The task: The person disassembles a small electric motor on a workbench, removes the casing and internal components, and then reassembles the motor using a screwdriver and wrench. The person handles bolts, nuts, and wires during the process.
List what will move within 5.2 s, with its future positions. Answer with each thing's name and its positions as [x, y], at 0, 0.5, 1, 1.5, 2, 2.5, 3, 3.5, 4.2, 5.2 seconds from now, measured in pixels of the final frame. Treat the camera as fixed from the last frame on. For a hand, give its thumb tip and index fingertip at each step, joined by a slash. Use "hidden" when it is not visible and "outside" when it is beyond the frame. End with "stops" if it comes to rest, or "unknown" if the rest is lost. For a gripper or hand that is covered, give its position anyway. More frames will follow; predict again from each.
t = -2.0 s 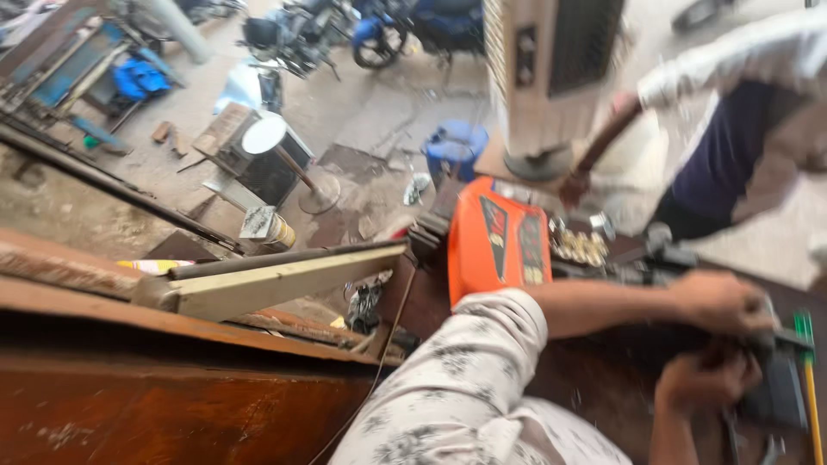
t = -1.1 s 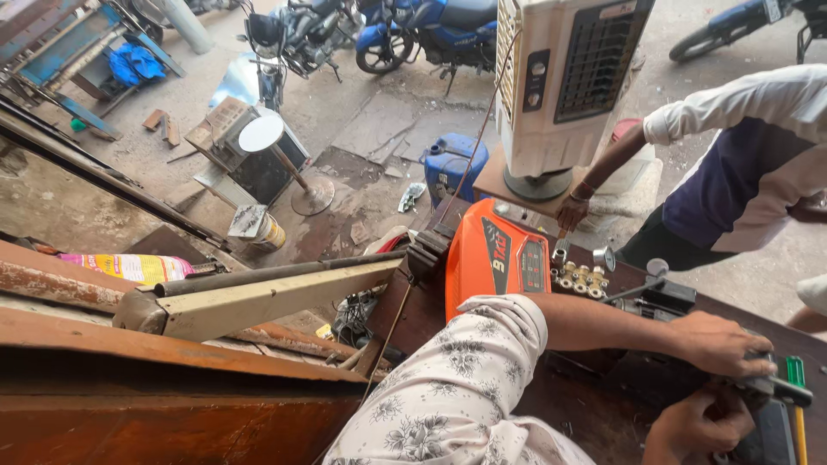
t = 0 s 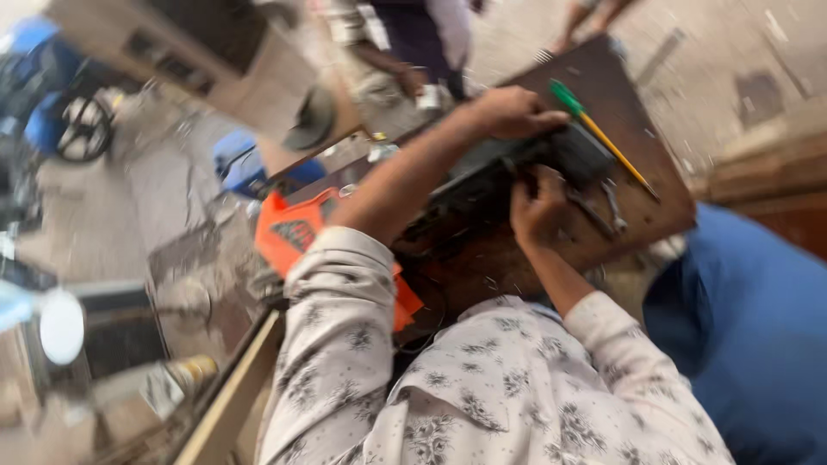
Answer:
black electric motor and pump assembly on base: [476, 178] [493, 168] [504, 168] [483, 157] [478, 170] [507, 165] [494, 164] [497, 157] [501, 161] [508, 165]
left hand: [563, 121]/[532, 126] [584, 155]/[542, 128] [578, 157]/[539, 144] [485, 241]/[486, 245] [531, 207]/[528, 205] [555, 167]/[540, 170] [556, 160]/[547, 173] [569, 166]/[539, 169] [563, 164]/[543, 171] [557, 159]/[544, 164]
right hand: [525, 180]/[531, 170] [532, 172]/[541, 166] [534, 171]/[547, 166] [536, 170]/[545, 158] [554, 151]/[550, 146] [568, 154]/[565, 151] [570, 150]/[562, 148] [578, 149]/[568, 146] stops

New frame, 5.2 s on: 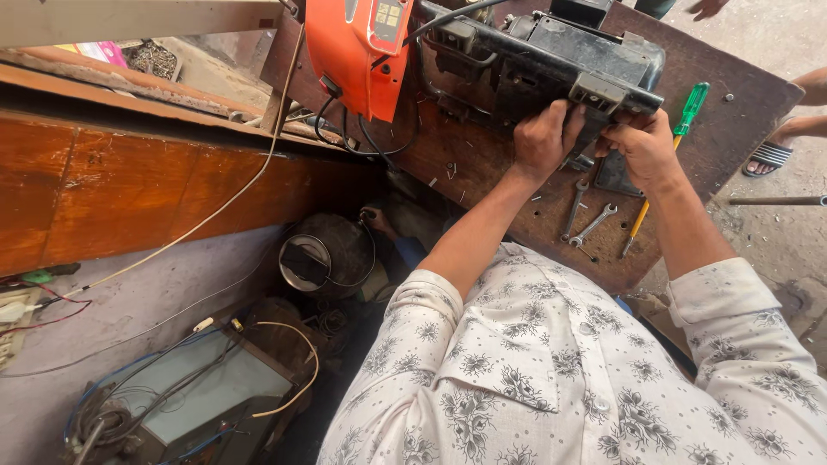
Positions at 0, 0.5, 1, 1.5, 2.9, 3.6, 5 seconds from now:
black electric motor and pump assembly on base: [545, 67] [538, 69] [532, 66] [532, 65] [532, 71] [507, 72] [519, 75]
left hand: [581, 111]/[568, 102] [532, 121]/[540, 124] [566, 110]/[564, 112] [570, 115]/[563, 123] [491, 94]/[484, 94] [484, 78]/[481, 95] [468, 84]/[471, 129]
right hand: [605, 132]/[602, 118] [599, 132]/[595, 117] [590, 131]/[587, 117] [586, 126]/[586, 115] [583, 128]/[589, 125] [483, 91]/[495, 88] [480, 123]/[487, 126]

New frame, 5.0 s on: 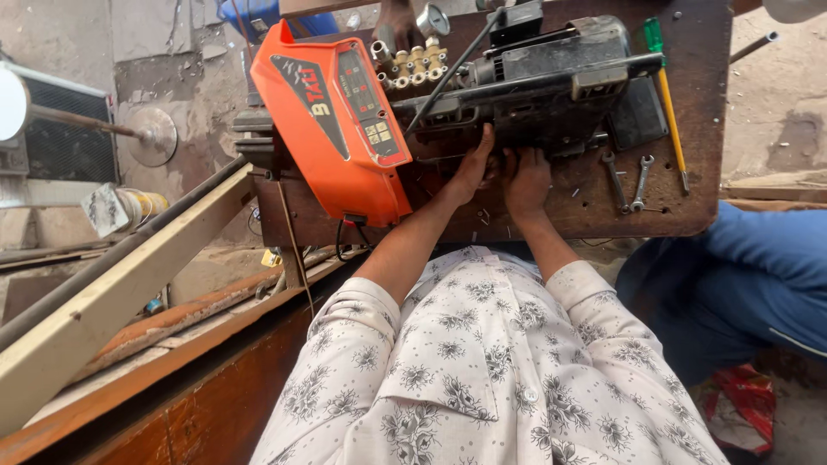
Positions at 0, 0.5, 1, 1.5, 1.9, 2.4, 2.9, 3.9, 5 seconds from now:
left hand: [482, 128]/[500, 162] [484, 128]/[489, 162] [487, 128]/[490, 158] [486, 128]/[491, 160] [484, 128]/[489, 161] [486, 127]/[482, 161] [488, 127]/[483, 163] stops
right hand: [509, 153]/[514, 151] [508, 157]/[512, 158] [510, 163]/[514, 157] [518, 155]/[520, 151] [563, 142]/[569, 139] [556, 146]/[570, 138] [560, 142]/[570, 140] [567, 146]/[576, 143] [567, 146]/[574, 145]

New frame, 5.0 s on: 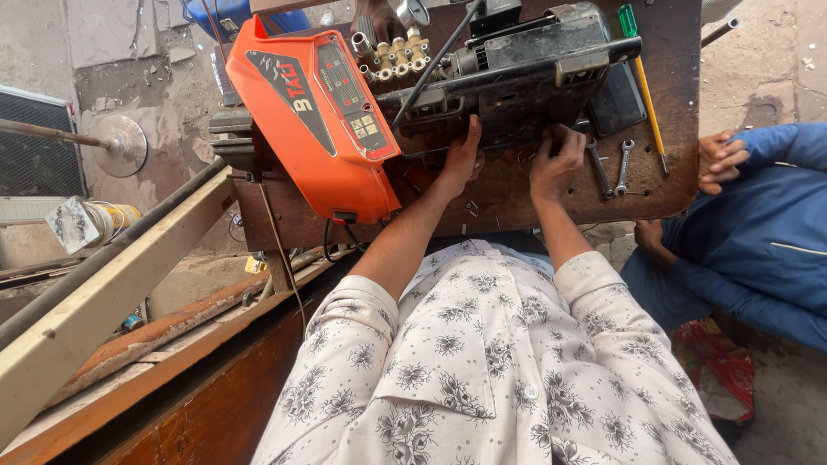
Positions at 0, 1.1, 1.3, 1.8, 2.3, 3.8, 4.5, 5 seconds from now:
black electric motor and pump assembly on base: [504, 80] [504, 83] [505, 82] [505, 85] [501, 85] [505, 89] [506, 74] [481, 87]
left hand: [474, 120]/[474, 154] [473, 123]/[472, 156] [473, 121]/[471, 154] [475, 121]/[484, 152] [475, 123]/[489, 146] [489, 123]/[502, 155] [472, 123]/[489, 138] [483, 116]/[490, 107]
right hand: [550, 130]/[557, 129] [548, 133]/[560, 131] [550, 133]/[556, 130] [513, 142]/[520, 143] [496, 141]/[505, 142] [514, 141]/[513, 140] [492, 153]/[499, 148] [501, 112]/[513, 104]

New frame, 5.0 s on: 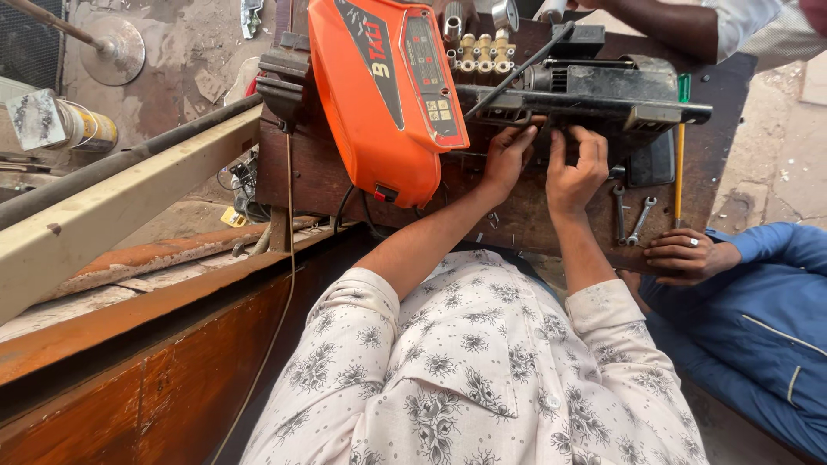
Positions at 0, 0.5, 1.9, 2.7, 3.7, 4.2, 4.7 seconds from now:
left hand: [532, 132]/[541, 126] [556, 120]/[557, 140] [553, 114]/[555, 130] [554, 115]/[556, 133] [417, 196]/[424, 212] [512, 189]/[521, 199] [595, 184]/[589, 189]
right hand: [560, 133]/[574, 130] [564, 133]/[572, 126] [561, 127]/[578, 124] [564, 122]/[574, 127] [447, 234]/[439, 227] [545, 194]/[554, 186] [623, 153]/[618, 152]

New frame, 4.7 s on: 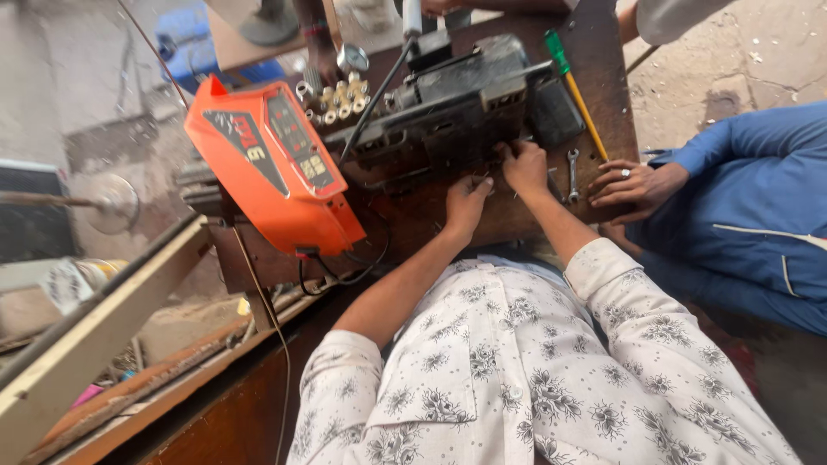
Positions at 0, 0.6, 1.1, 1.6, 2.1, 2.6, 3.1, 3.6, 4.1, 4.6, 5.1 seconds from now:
black electric motor and pump assembly on base: [437, 119] [437, 119] [437, 119] [437, 119] [471, 101] [466, 108] [474, 121] [471, 123] stops
left hand: [488, 179]/[490, 183] [472, 183]/[474, 190] [477, 186]/[479, 191] [528, 169]/[520, 164] [532, 145]/[524, 150] [547, 153]/[536, 152] [546, 152]/[530, 159] [545, 156]/[531, 159] [546, 156]/[530, 161] [538, 154]/[529, 161] [529, 166]/[540, 168]
right hand: [501, 142]/[499, 141] [507, 137]/[507, 130] [540, 133]/[542, 122] [545, 140]/[543, 136] [555, 148]/[550, 150] [560, 150]/[557, 152] [567, 152]/[562, 154] stops

